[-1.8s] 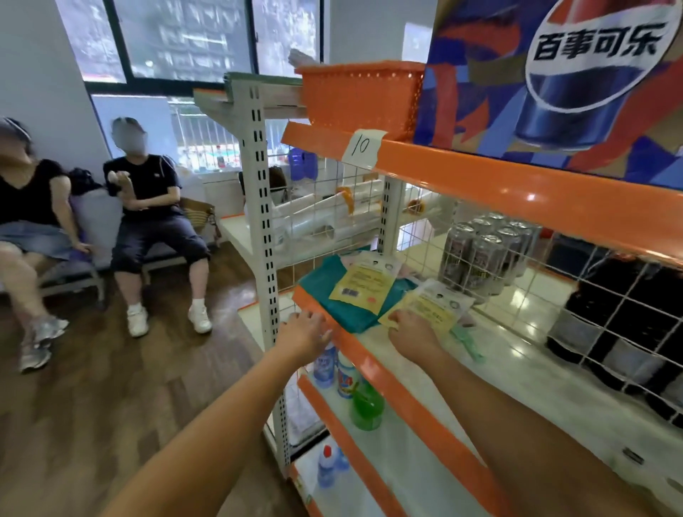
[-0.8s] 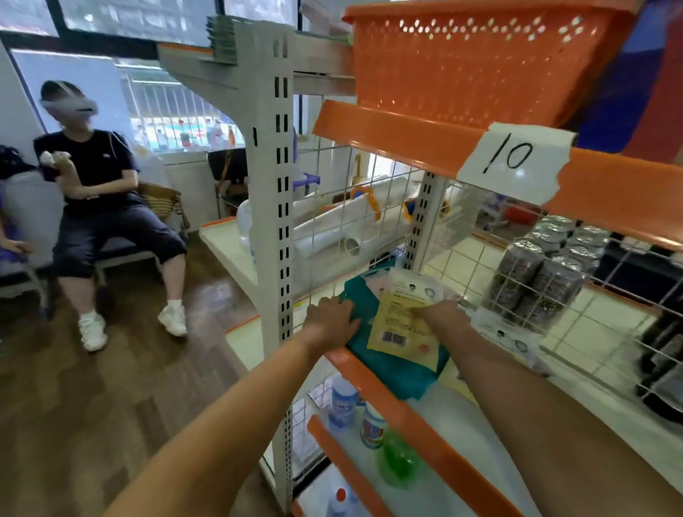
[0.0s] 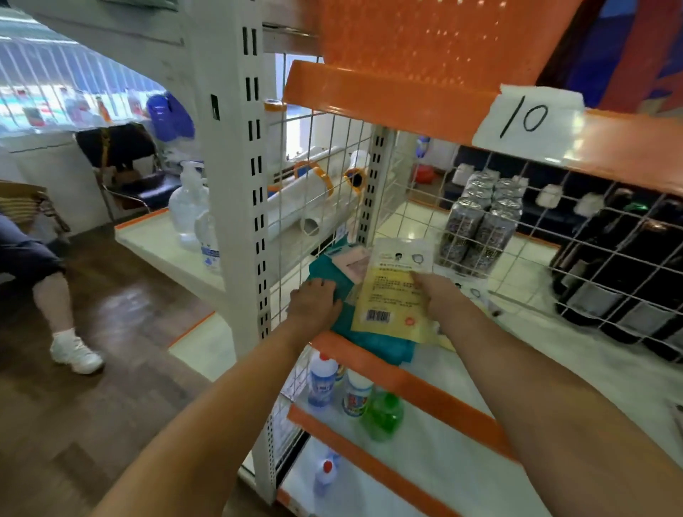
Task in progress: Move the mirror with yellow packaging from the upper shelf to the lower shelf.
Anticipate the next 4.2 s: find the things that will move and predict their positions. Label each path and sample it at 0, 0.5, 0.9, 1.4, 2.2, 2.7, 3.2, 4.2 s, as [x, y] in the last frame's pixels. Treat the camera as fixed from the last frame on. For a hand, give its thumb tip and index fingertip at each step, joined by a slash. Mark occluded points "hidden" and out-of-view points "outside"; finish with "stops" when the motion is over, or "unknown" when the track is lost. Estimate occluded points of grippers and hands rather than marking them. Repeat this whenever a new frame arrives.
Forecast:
mirror in yellow packaging: [395, 288] [464, 331] [482, 443] outside outside outside outside outside
left hand: [339, 297]/[330, 288] [389, 341]/[382, 326] [403, 455]/[387, 436] outside/[374, 509] outside outside outside outside
right hand: [410, 273]/[409, 278] [479, 324]/[477, 317] [494, 436]/[490, 424] [453, 510]/[452, 489] outside outside outside outside

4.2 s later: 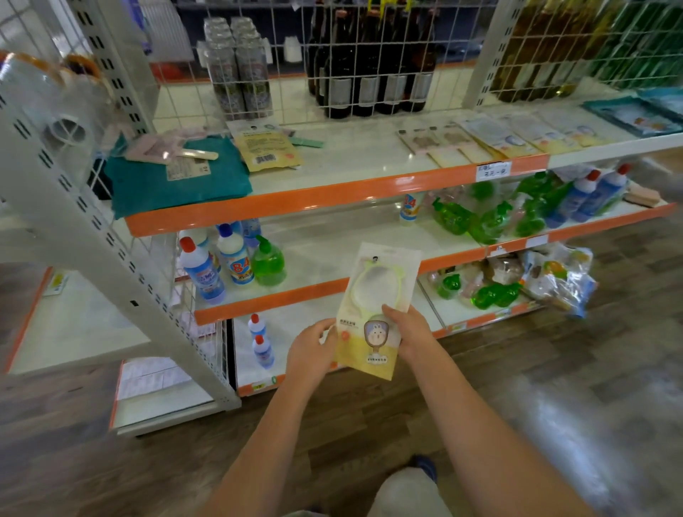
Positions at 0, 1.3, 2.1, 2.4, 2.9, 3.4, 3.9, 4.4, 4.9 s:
mirror in yellow packaging: [376, 310] [576, 238] [628, 210] [641, 202] [674, 150] [626, 120] [571, 113] [561, 121] [563, 118]
left hand: [339, 325]/[340, 321] [530, 226]/[526, 234] [596, 188]/[590, 198] [613, 177]/[612, 188] [643, 143]/[641, 146] [585, 125]/[577, 129] [525, 120]/[521, 127] [514, 128]/[508, 133] [518, 118]/[500, 122]
right hand: [379, 309]/[381, 303] [585, 242]/[576, 242] [642, 212]/[633, 215] [652, 206]/[643, 206] [669, 158]/[662, 157] [622, 123]/[616, 121] [591, 122]/[584, 118] [585, 126]/[576, 124] [586, 121]/[575, 115]

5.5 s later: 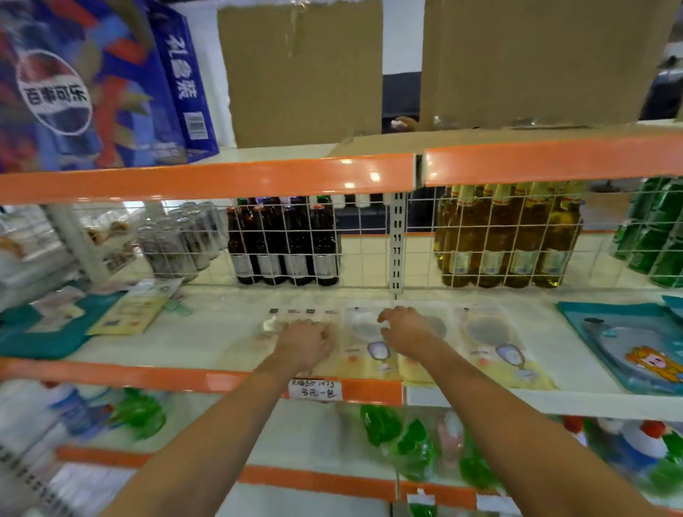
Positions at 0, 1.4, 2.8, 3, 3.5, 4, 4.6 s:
mirror in yellow packaging: [136, 306] [136, 306] [136, 304] [139, 305] [130, 322] [126, 350] [94, 474]
left hand: [327, 338]/[319, 334] [46, 382]/[44, 378] [100, 320]/[98, 323] [100, 319]/[99, 323] [95, 334]/[101, 337] [103, 360]/[114, 360] [75, 476]/[79, 493]
right hand: [380, 322]/[375, 312] [132, 347]/[134, 343] [158, 294]/[156, 293] [162, 294]/[161, 293] [162, 313]/[159, 315] [164, 343]/[155, 345] [142, 456]/[136, 456]

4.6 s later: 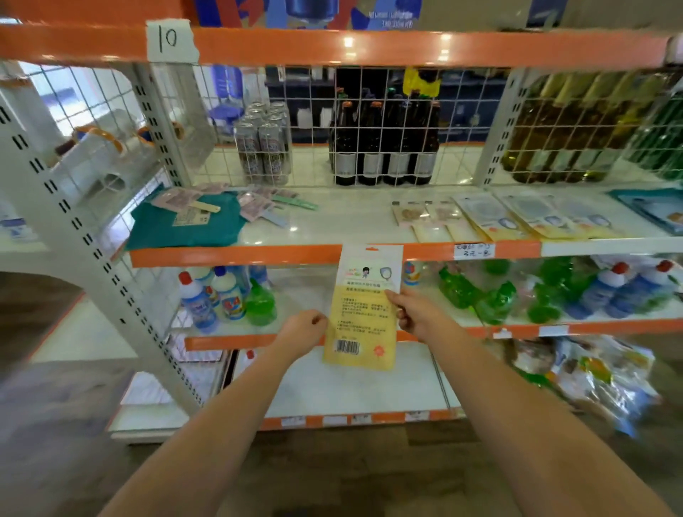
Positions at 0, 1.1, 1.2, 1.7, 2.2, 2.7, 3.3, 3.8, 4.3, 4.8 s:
mirror in yellow packaging: [365, 306] [279, 404] [275, 405] [264, 408] [264, 398] [274, 385] [371, 400] [497, 409] [635, 410] outside
left hand: [326, 319]/[328, 331] [271, 449]/[275, 440] [268, 450]/[271, 439] [262, 455]/[264, 440] [254, 436]/[257, 426] [257, 444]/[254, 420] [317, 401]/[320, 387] [444, 394]/[438, 396] [573, 375]/[556, 392] [661, 323]/[645, 336]
right hand: [385, 296]/[385, 294] [303, 390]/[300, 390] [298, 393]/[295, 391] [286, 398]/[283, 397] [258, 387]/[292, 381] [268, 402]/[278, 383] [373, 398]/[385, 384] [520, 406]/[525, 398] [678, 408]/[676, 396] outside

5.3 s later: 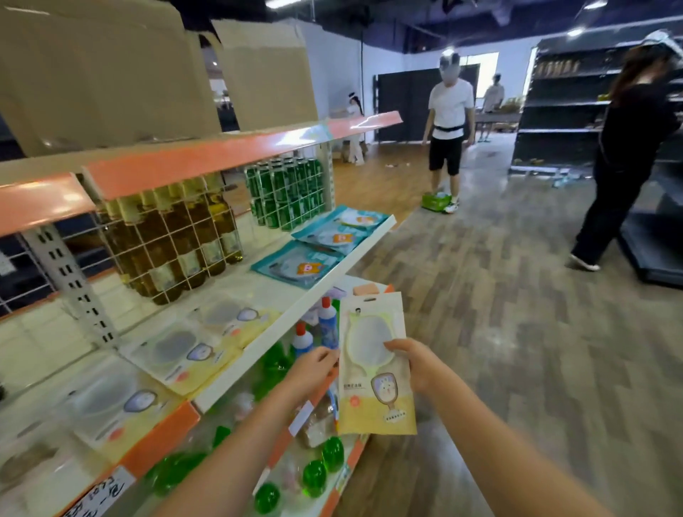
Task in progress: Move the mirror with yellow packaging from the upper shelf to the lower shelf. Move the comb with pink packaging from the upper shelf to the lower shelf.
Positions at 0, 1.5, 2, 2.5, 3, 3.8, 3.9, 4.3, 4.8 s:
mirror in yellow packaging: [376, 362] [234, 316] [237, 318] [232, 321] stops
left hand: [338, 348]/[338, 366] [205, 311]/[205, 320] [211, 315]/[194, 328] [216, 311]/[198, 319] [200, 347]/[175, 357] outside outside outside unknown
right hand: [380, 347]/[379, 347] [268, 282]/[262, 288] [263, 291]/[259, 292] [258, 281]/[252, 282] [218, 316]/[203, 315] outside outside outside unknown

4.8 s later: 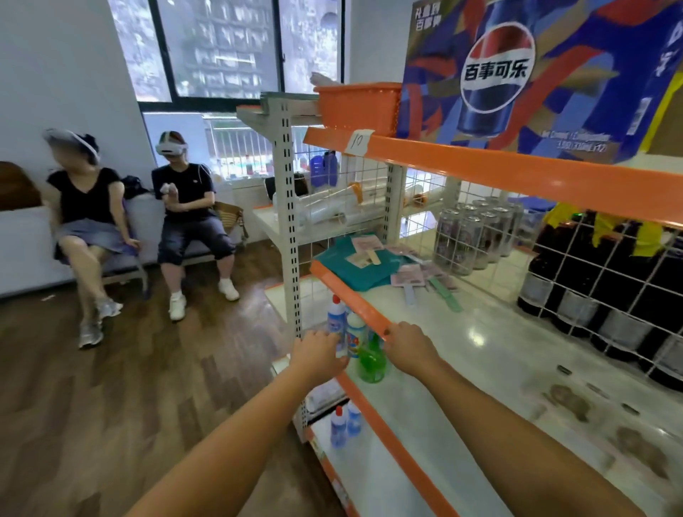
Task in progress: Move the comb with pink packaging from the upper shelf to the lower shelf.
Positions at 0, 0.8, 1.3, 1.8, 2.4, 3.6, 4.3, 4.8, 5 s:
comb in pink packaging: [367, 246] [367, 246] [367, 246] [365, 245] [373, 248] [373, 344] [331, 388] [335, 382] [331, 381]
left hand: [347, 352]/[340, 340] [357, 278]/[352, 275] [355, 259]/[354, 258] [357, 252]/[355, 253] [352, 265]/[356, 261] [342, 358]/[353, 357] [317, 381]/[326, 387] [323, 374]/[335, 378] [324, 376]/[335, 377]
right hand: [386, 335]/[389, 332] [387, 274]/[388, 276] [374, 262]/[382, 261] [369, 257]/[372, 259] [369, 266]/[368, 264] [348, 381]/[355, 373] [299, 427]/[303, 424] [297, 415]/[308, 414] [298, 414]/[312, 414]

